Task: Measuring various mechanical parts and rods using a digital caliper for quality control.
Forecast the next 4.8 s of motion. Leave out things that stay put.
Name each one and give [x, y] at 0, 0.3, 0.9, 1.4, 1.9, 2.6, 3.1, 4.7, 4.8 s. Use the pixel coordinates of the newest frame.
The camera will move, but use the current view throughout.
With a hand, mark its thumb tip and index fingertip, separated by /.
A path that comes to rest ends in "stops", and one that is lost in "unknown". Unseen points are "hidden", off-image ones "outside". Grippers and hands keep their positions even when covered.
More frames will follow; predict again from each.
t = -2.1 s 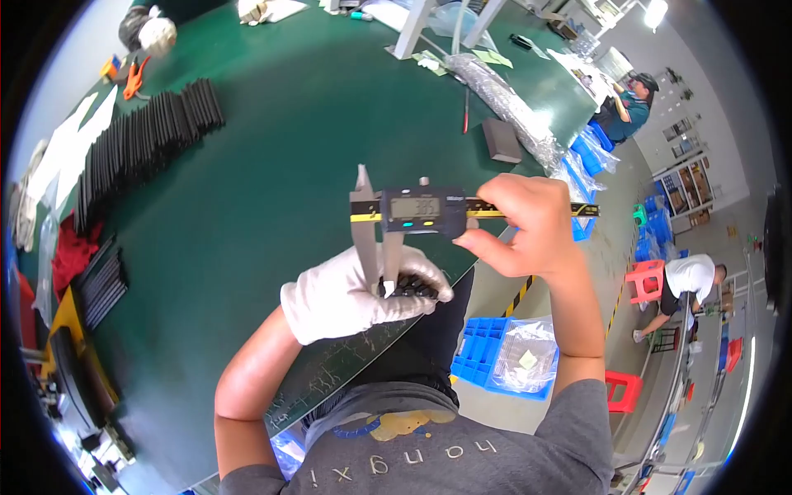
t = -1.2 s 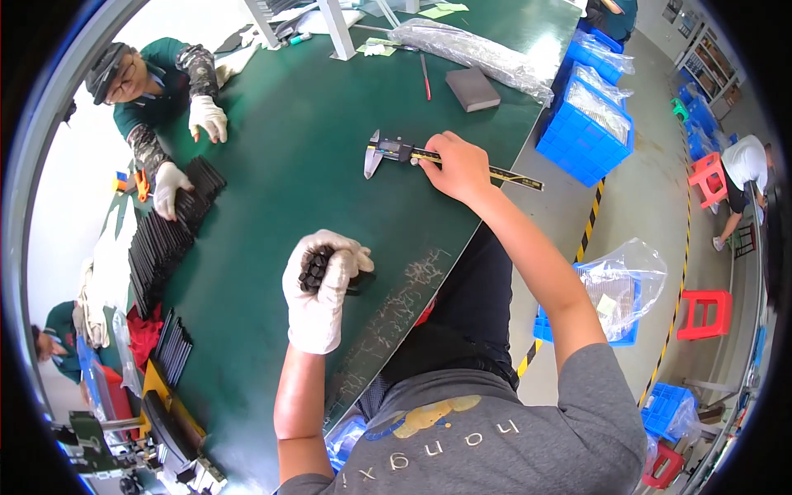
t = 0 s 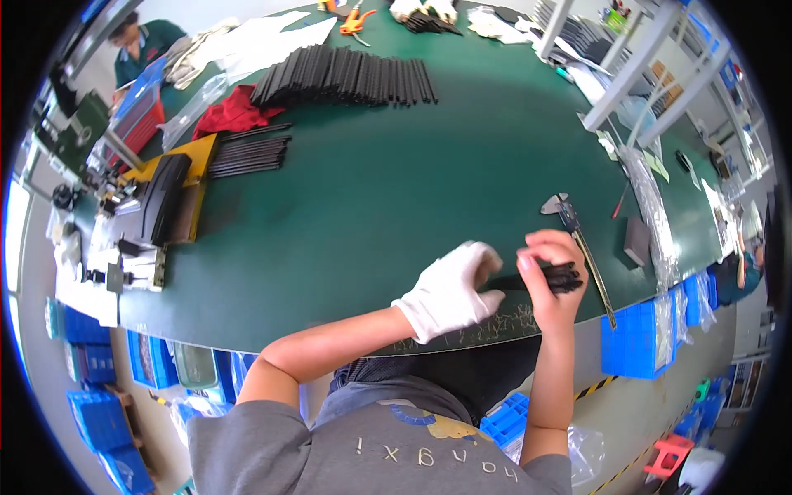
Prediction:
bundle of black rods: [532, 280] [527, 268] [517, 246] [504, 247] [505, 237] [519, 238] [520, 236] [520, 230] [524, 223]
left hand: [496, 297]/[489, 269] [545, 281]/[546, 271] [537, 262]/[534, 247] [517, 226]/[515, 214] [525, 201]/[517, 202] [543, 257]/[552, 246] [547, 252]/[552, 242] [549, 244]/[554, 240] [550, 235]/[554, 233]
right hand: [521, 259]/[527, 260] [548, 315]/[586, 210] [642, 315]/[605, 243] [591, 313]/[563, 278] [507, 317]/[543, 316] [528, 336]/[549, 333] [533, 333]/[555, 335] [553, 222]/[572, 216] [554, 220]/[572, 216]

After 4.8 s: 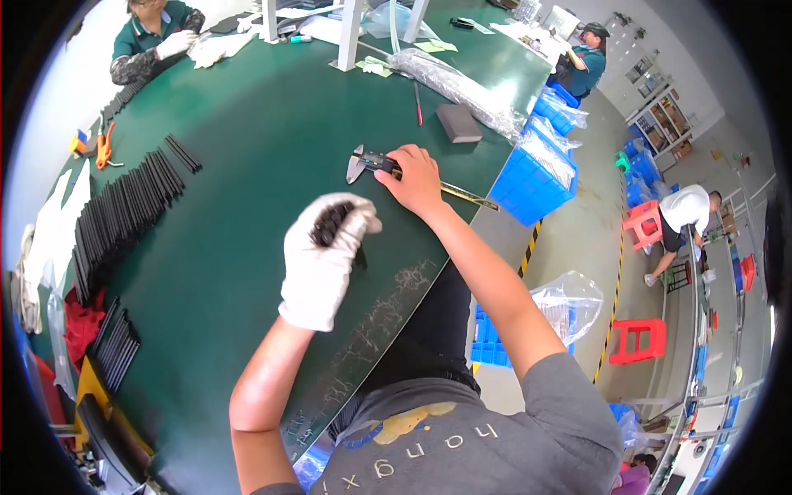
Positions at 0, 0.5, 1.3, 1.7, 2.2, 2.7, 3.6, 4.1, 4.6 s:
digital caliper: [394, 167] [439, 156] [456, 179] [450, 199] [448, 201] [449, 198] [437, 203] [441, 213] [434, 219]
bundle of black rods: [334, 226] [322, 243] [364, 278] [359, 280] [359, 283] [361, 284] [356, 288] stops
left hand: [365, 216]/[368, 208] [340, 214]/[342, 204] [392, 263]/[396, 238] [399, 268]/[393, 244] [399, 269]/[393, 244] [395, 267]/[396, 241] [395, 271]/[398, 244] [388, 259]/[377, 234] [383, 258]/[378, 241]
right hand: [377, 175]/[390, 157] [438, 177]/[442, 134] [470, 210]/[475, 167] [465, 227]/[469, 193] [459, 230]/[479, 206] [462, 229]/[475, 202] [455, 230]/[472, 198] [453, 248]/[469, 217] [445, 252]/[469, 228]

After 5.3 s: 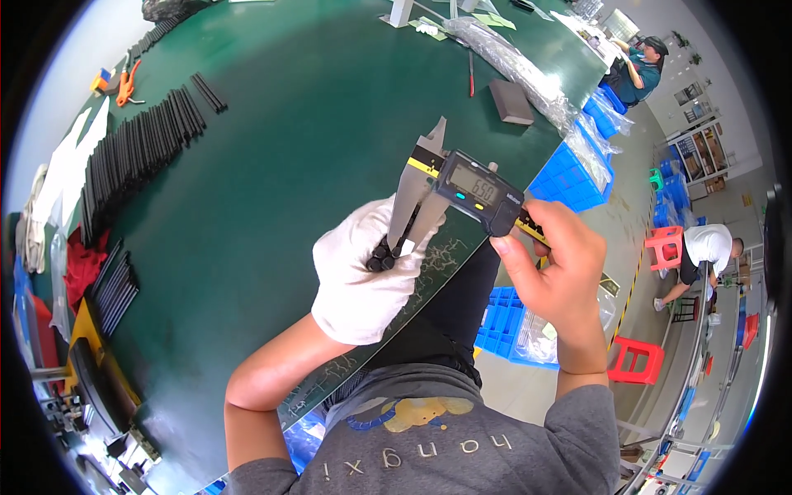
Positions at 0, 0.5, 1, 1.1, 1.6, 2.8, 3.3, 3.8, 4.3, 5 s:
bundle of black rods: [386, 251] [385, 251] [394, 248] [397, 244] [391, 225] [391, 235] [389, 240] stops
left hand: [413, 246]/[417, 210] [406, 246]/[415, 211] [423, 233]/[420, 195] [419, 229]/[414, 187] [402, 207]/[397, 153] [404, 217]/[402, 165] [409, 208]/[403, 188] [406, 231]/[410, 171] [416, 218]/[413, 187] [401, 227]/[406, 166]
right hand: [493, 241]/[522, 216] [491, 240]/[518, 213] [498, 236]/[522, 211] [496, 240]/[522, 216] [495, 234]/[528, 218] [489, 236]/[514, 216] [493, 232]/[531, 219] [501, 236]/[531, 212] [500, 232]/[540, 215] [503, 232]/[533, 209]

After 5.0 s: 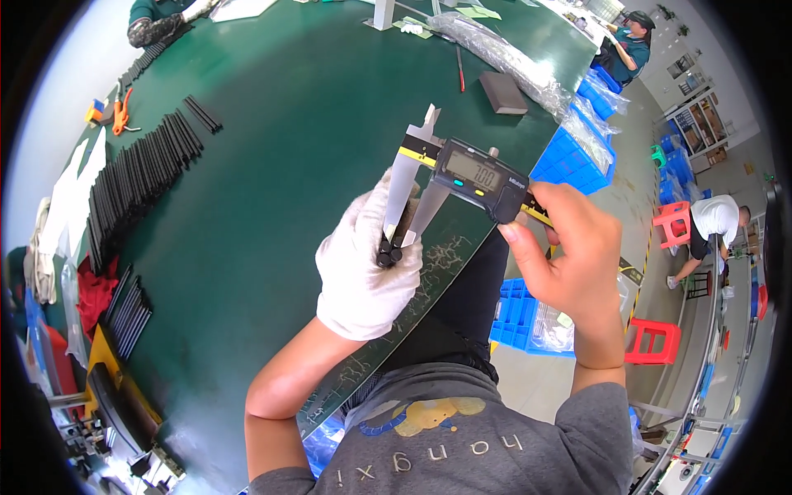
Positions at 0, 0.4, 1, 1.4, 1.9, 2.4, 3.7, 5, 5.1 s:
digital caliper: [490, 187] [491, 186] [497, 179] [486, 182] [480, 184] [481, 181] [471, 155] [468, 143] [470, 147]
bundle of black rods: [392, 245] [395, 244] [394, 236] [409, 240] [407, 240] [396, 239] [166, 152] hidden hidden
few loose black rods: [203, 114] [203, 114] [203, 114] [203, 114] [203, 114] [203, 114] [203, 114] [240, 97] [252, 87]
left hand: [401, 230]/[398, 169] [407, 226]/[400, 174] [425, 221]/[422, 194] [443, 242]/[451, 215] [438, 242]/[445, 217] [424, 215]/[427, 195] [166, 145]/[164, 150] [265, 110]/[251, 92] [287, 101]/[278, 82]
right hand: [502, 226]/[531, 200] [502, 226]/[537, 205] [510, 219]/[533, 188] [500, 217]/[527, 189] [496, 222]/[525, 191] [497, 221]/[532, 193] [474, 170]/[485, 160] [469, 156]/[481, 148] [470, 160]/[481, 151]

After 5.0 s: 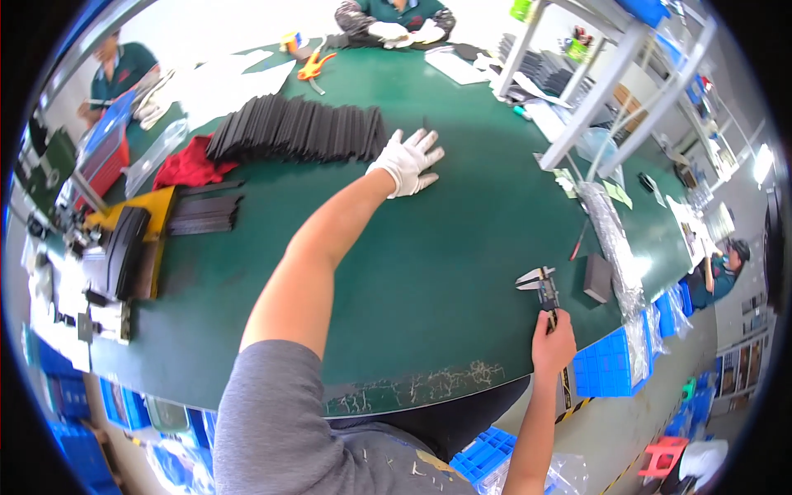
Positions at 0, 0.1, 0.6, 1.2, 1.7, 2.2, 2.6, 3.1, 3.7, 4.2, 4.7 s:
digital caliper: [549, 303] [549, 307] [544, 312] [544, 307] [551, 303] [553, 301] [554, 302] [577, 329] [574, 343] [580, 338] [567, 340]
bundle of black rods: [203, 220] [203, 220] [203, 220] [203, 220] [203, 220] [208, 225] [206, 256] [473, 293] [495, 335] [493, 334] [489, 342]
few loose black rods: [423, 148] [435, 147] [397, 135] [379, 141] hidden hidden hidden hidden hidden hidden hidden
left hand: [430, 171]/[428, 148] [448, 177]/[450, 157] [414, 149]/[406, 131] [383, 150]/[373, 135] [208, 232]/[214, 213] [201, 235]/[208, 221] [224, 256]/[225, 239] [481, 286]/[482, 278] [492, 334]/[503, 326] [500, 340]/[515, 324] [504, 347]/[510, 335]
right hand: [544, 314]/[556, 312] [542, 317]/[555, 315] [539, 320]/[550, 320] [536, 313]/[548, 312] [547, 313]/[557, 313] [548, 311]/[558, 312] [548, 314]/[558, 312] [564, 341]/[582, 332] [565, 365]/[594, 371] [563, 366]/[595, 359] [555, 367]/[579, 359]

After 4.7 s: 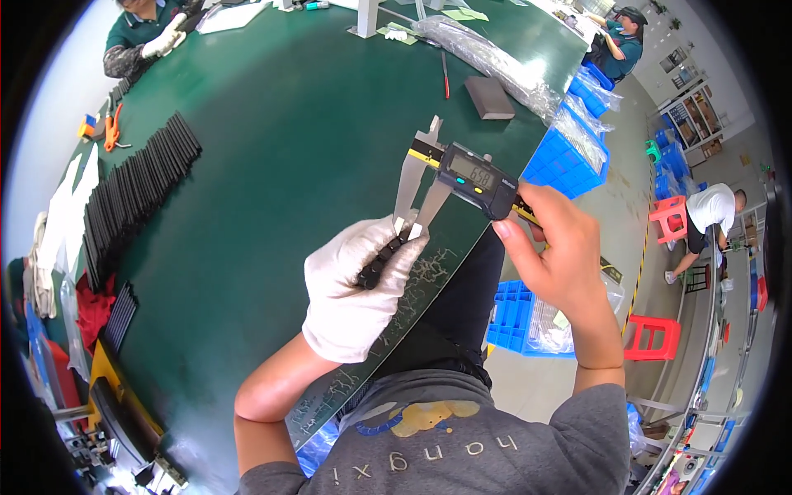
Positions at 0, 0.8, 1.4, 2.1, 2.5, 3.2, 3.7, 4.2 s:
digital caliper: [485, 186] [489, 185] [473, 193] [474, 187] [468, 189] [475, 190] [478, 188] [465, 196]
left hand: [416, 243]/[411, 227] [413, 241]/[406, 219] [410, 240]/[400, 230] [416, 247]/[422, 223] [412, 249]/[418, 223] [422, 262]/[441, 233] [411, 238]/[418, 214] [408, 233]/[410, 213]
right hand: [493, 223]/[515, 197] [496, 229]/[518, 199] [487, 232]/[520, 214] [487, 224]/[515, 197] [484, 227]/[516, 203] [486, 227]/[517, 197] [486, 235]/[507, 200] [477, 240]/[507, 216]

